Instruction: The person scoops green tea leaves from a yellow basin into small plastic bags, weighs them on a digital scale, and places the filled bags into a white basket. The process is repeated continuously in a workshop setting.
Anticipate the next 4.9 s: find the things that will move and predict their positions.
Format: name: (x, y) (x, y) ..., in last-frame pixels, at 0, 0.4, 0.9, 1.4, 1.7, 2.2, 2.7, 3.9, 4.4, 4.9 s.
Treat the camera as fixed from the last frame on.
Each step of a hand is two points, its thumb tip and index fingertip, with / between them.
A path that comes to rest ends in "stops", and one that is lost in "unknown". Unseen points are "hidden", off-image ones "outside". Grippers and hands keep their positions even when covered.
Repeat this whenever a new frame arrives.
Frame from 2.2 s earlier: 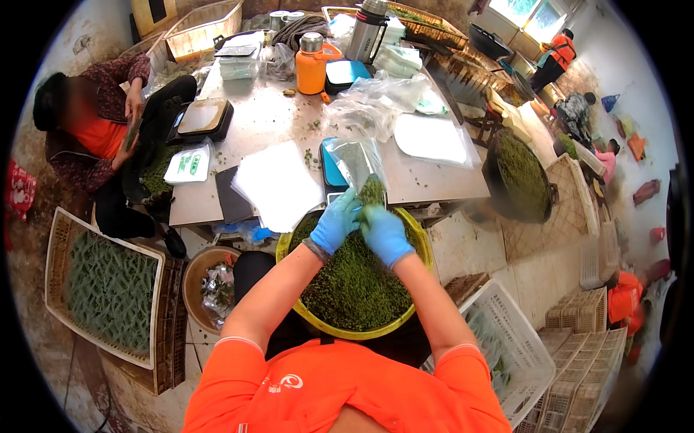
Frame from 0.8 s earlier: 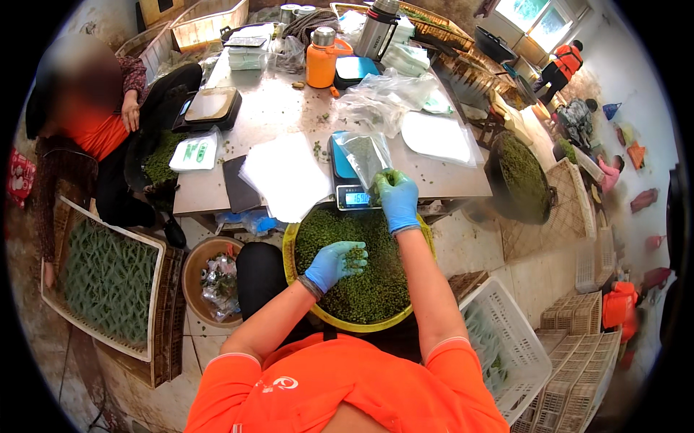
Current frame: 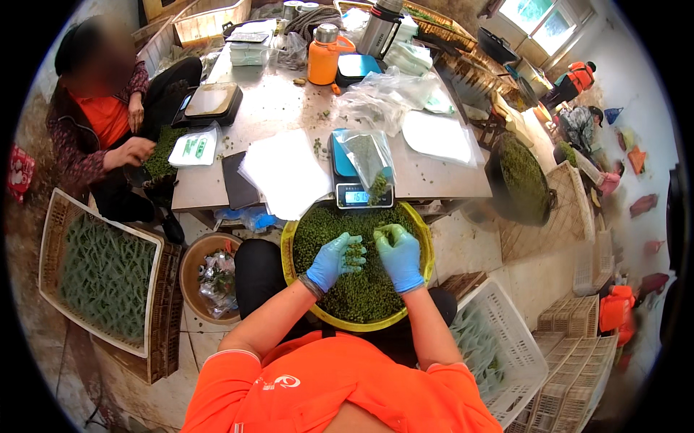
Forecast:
clear plastic bag of green leaves: (369, 163) (369, 163) (369, 163) (369, 163) (369, 163) (369, 163) (368, 156) (368, 301) (413, 198) (372, 148)
left hand: (345, 232)/(361, 238) (347, 232)/(354, 229) (365, 246)/(367, 219) (362, 251)/(362, 260) (355, 256)/(359, 242) (345, 247)/(342, 252) (363, 269)/(370, 246) (372, 289)/(372, 275) (362, 245)/(343, 199) (348, 252)/(342, 219)
right hand: (376, 234)/(381, 233) (367, 242)/(369, 210) (374, 234)/(377, 227) (364, 261)/(368, 244) (365, 261)/(370, 255) (371, 243)/(378, 239) (366, 178)/(370, 165) (394, 278)/(392, 276) (440, 180)/(441, 174) (381, 177)/(383, 172)

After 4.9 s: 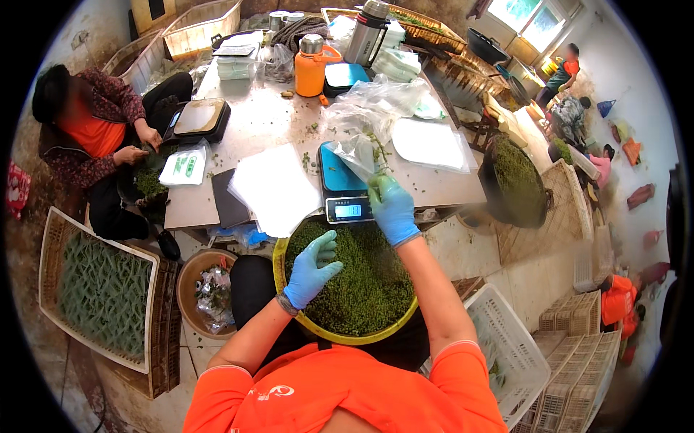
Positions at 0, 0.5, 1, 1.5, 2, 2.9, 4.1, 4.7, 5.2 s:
clear plastic bag of green leaves: (361, 160) (361, 172) (361, 172) (360, 170) (361, 174) (359, 174) (359, 174) (358, 173) (379, 245)
left hand: (340, 266)/(333, 233) (354, 253)/(351, 228) (350, 281)/(351, 259) (361, 197)/(338, 165) (351, 191)/(350, 166) (356, 249)/(355, 234) (342, 248)/(348, 233) (355, 262)/(356, 233) (374, 276)/(371, 238)
right hand: (371, 189)/(373, 184) (373, 231)/(372, 218) (365, 278)/(367, 275) (354, 281)/(359, 276) (361, 256)/(360, 256) (361, 264)/(362, 244) (379, 244)/(383, 241) (381, 190)/(384, 169) (381, 217)/(378, 208)

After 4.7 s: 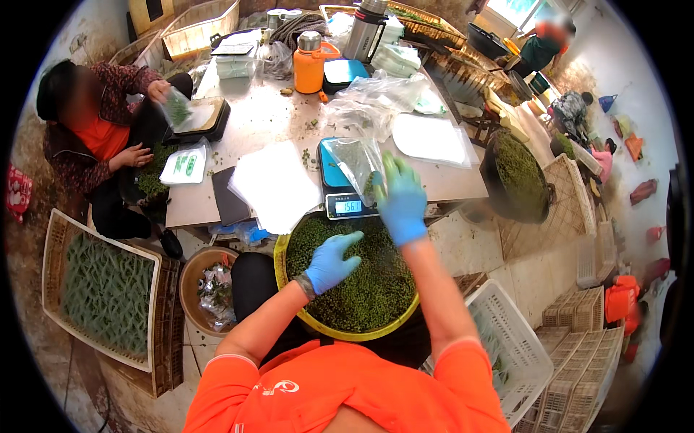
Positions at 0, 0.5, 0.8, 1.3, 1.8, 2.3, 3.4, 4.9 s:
clear plastic bag of green leaves: (359, 169) (381, 241) (379, 258) (393, 251) (399, 267) (399, 265) (485, 374) hidden
white plastic basket: (496, 351) (496, 351) (496, 351) (496, 351) (496, 351) (496, 351) (496, 351) (516, 311)
left hand: (356, 258)/(357, 229) (375, 272)/(372, 234) (382, 285)/(380, 253) (397, 286)/(395, 247) (405, 297)/(409, 261) (413, 304)/(420, 272) (382, 289)/(383, 275) (334, 293)/(339, 281)
right hand: (382, 186)/(384, 165) (381, 213)/(378, 204) (391, 286)/(394, 257) (411, 300)/(409, 274) (412, 314)/(409, 298) (414, 296)/(421, 283) (494, 366)/(493, 369) (485, 289)/(491, 291)

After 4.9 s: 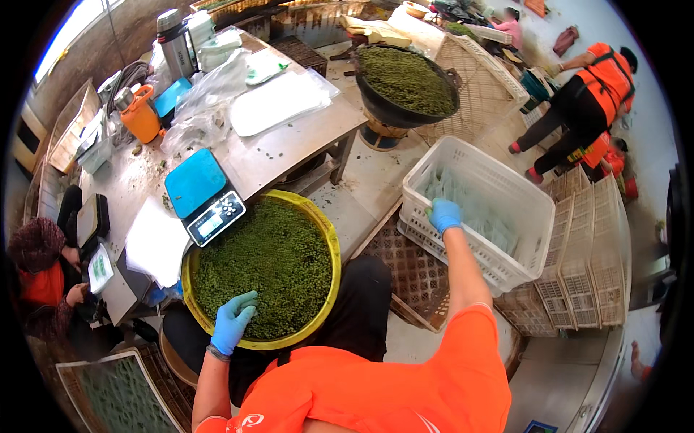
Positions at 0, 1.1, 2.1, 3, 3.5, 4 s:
white plastic basket: (477, 214) (422, 228) (411, 210) stops
left hand: (251, 309)/(252, 294) (266, 300)/(271, 286) (195, 306)/(192, 295) (185, 317)/(181, 306) (197, 333)/(197, 323) (205, 349)/(208, 345)
right hand: (426, 210)/(435, 209) (335, 212)/(335, 212) (282, 241)/(277, 221) (280, 224)/(281, 199) (357, 279)/(347, 260) (353, 310)/(355, 306)

